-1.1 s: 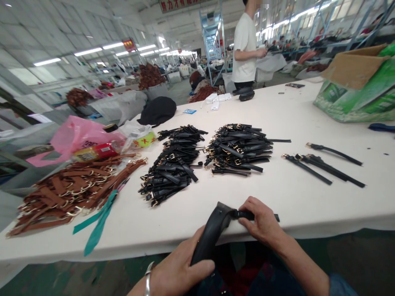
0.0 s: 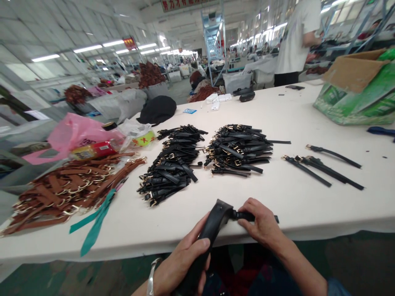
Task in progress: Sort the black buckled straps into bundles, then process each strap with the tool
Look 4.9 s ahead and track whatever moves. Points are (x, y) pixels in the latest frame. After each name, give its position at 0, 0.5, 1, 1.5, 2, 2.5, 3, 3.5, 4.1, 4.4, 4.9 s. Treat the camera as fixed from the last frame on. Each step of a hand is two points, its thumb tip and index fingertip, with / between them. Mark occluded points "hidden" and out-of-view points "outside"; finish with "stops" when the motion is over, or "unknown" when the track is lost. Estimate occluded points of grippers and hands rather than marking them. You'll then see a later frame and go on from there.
black handheld electric tool: (210, 230) (207, 220) (210, 207) (210, 208) (207, 210) (209, 212) (205, 214) (214, 208) (224, 202) stops
black buckled strap: (247, 216) (246, 216) (243, 206) (241, 202) (235, 192) (238, 193) (237, 192) (240, 192) (245, 189) stops
left hand: (210, 237)/(206, 216) (203, 227)/(202, 231) (207, 215)/(199, 217) (206, 217)/(196, 216) (203, 220)/(194, 220) (203, 223)/(193, 224) (199, 225)/(190, 226) (207, 219)/(198, 218) (220, 209)/(213, 207) (216, 211)/(207, 210) (217, 207)/(208, 207)
right hand: (243, 220)/(240, 215) (243, 220)/(239, 216) (241, 220)/(237, 211) (242, 217)/(235, 209) (237, 208)/(228, 203) (236, 209)/(228, 204) (241, 207)/(233, 201) (245, 208)/(237, 200) (246, 206)/(236, 198) stops

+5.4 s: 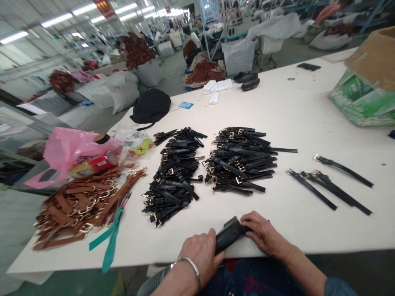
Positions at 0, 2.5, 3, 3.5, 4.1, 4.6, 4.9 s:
black handheld electric tool: (226, 235) hidden hidden (201, 242) (209, 242) (216, 231) (209, 233)
black buckled strap: (248, 228) (334, 176) (326, 176) stops
black buckled strap: (232, 190) (232, 190) (230, 190) (237, 197) (242, 226) (246, 228) (243, 227)
right hand: (249, 233)/(240, 227) (336, 176)/(334, 161) (230, 193)/(226, 189) (236, 198)/(233, 199) (249, 227)/(242, 225) (241, 231)/(236, 223) (244, 231)/(239, 224)

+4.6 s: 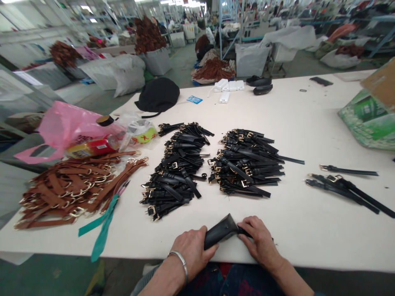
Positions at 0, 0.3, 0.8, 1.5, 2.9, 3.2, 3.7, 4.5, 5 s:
black handheld electric tool: (218, 233) (209, 234) (215, 230) (218, 226) (211, 224) (207, 231) (211, 249) (215, 246) (215, 244)
left hand: (212, 246)/(205, 241) (203, 246)/(196, 243) (210, 243)/(203, 239) (212, 237)/(204, 234) (206, 234)/(197, 232) (201, 244)/(193, 242) (202, 264)/(197, 257) (207, 262)/(201, 255) (207, 262)/(200, 255)
right hand: (241, 235)/(237, 227) (245, 236)/(240, 228) (244, 235)/(240, 227) (245, 234)/(242, 227) (245, 233)/(242, 230) (246, 229)/(238, 229) (240, 238)/(235, 231) (235, 229)/(237, 235) (239, 239)/(231, 231)

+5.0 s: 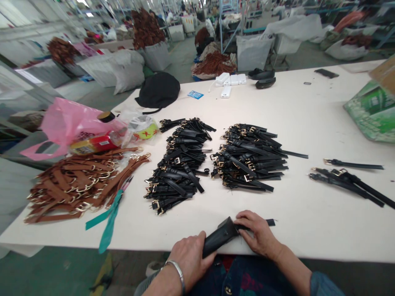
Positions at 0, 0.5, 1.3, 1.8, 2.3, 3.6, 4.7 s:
black handheld electric tool: (219, 237) (222, 237) (218, 242) (219, 240) (217, 239) (214, 233) (237, 229)
black buckled strap: (247, 225) (248, 225) (247, 225) (248, 226) (247, 226) (247, 225) (259, 225)
left hand: (212, 253)/(204, 247) (214, 253)/(208, 246) (212, 255)/(206, 248) (211, 253)/(205, 246) (207, 253)/(201, 246) (208, 247)/(201, 242) (229, 241)/(222, 232)
right hand: (243, 232)/(235, 224) (245, 232)/(236, 225) (243, 229)/(235, 227) (244, 229)/(236, 226) (244, 229)/(237, 225) (244, 231)/(236, 221) (257, 229)/(254, 225)

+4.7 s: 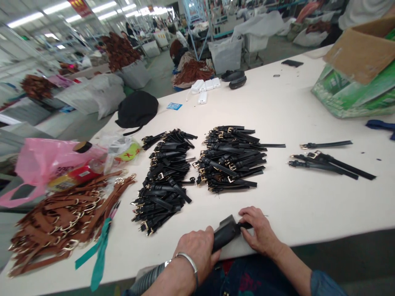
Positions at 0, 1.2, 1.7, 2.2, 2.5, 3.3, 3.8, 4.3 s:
black handheld electric tool: (223, 234) (221, 235) (219, 234) (216, 231) (216, 231) (216, 219) (237, 216) (241, 213)
black buckled strap: (246, 224) (244, 224) (244, 225) (242, 228) (241, 229) (240, 226) (231, 240) (235, 239)
left hand: (214, 249)/(209, 241) (213, 248)/(208, 241) (213, 247)/(207, 239) (210, 241)/(201, 237) (210, 241)/(202, 238) (212, 229)/(204, 229) (231, 226)/(223, 223) (237, 225)/(228, 221)
right hand: (245, 229)/(241, 225) (244, 227)/(239, 224) (244, 228)/(240, 225) (244, 229)/(240, 229) (245, 230)/(240, 234) (246, 231)/(236, 223) (239, 242)/(231, 234) (239, 243)/(232, 237)

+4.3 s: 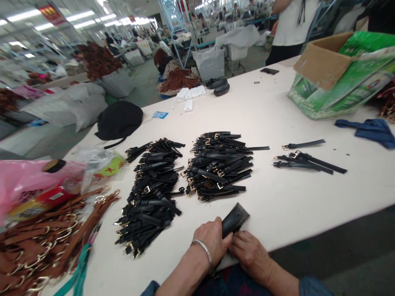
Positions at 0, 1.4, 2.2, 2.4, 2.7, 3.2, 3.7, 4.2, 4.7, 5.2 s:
black handheld electric tool: (232, 221) (185, 246) (180, 262) (186, 259) (193, 245) (193, 246) (197, 247) (201, 249) (196, 255) (200, 252)
black buckled strap: (227, 249) (283, 172) (284, 182) stops
black buckled strap: hidden hidden (221, 228) (222, 232) (225, 232) (228, 232) (229, 231) (229, 232) stops
left hand: (228, 234)/(220, 231) (178, 264)/(175, 263) (173, 284)/(170, 282) (179, 282)/(175, 277) (187, 265)/(182, 262) (187, 266)/(182, 262) (189, 266)/(184, 260) (194, 267)/(191, 260) (186, 278)/(184, 268) (190, 274)/(187, 265)
right hand: (232, 252)/(225, 248) (270, 176)/(273, 166) (219, 228)/(213, 228) (220, 235)/(214, 226) (220, 234)/(217, 228) (227, 235)/(220, 231) (227, 234)/(219, 227) (226, 238)/(219, 236) stops

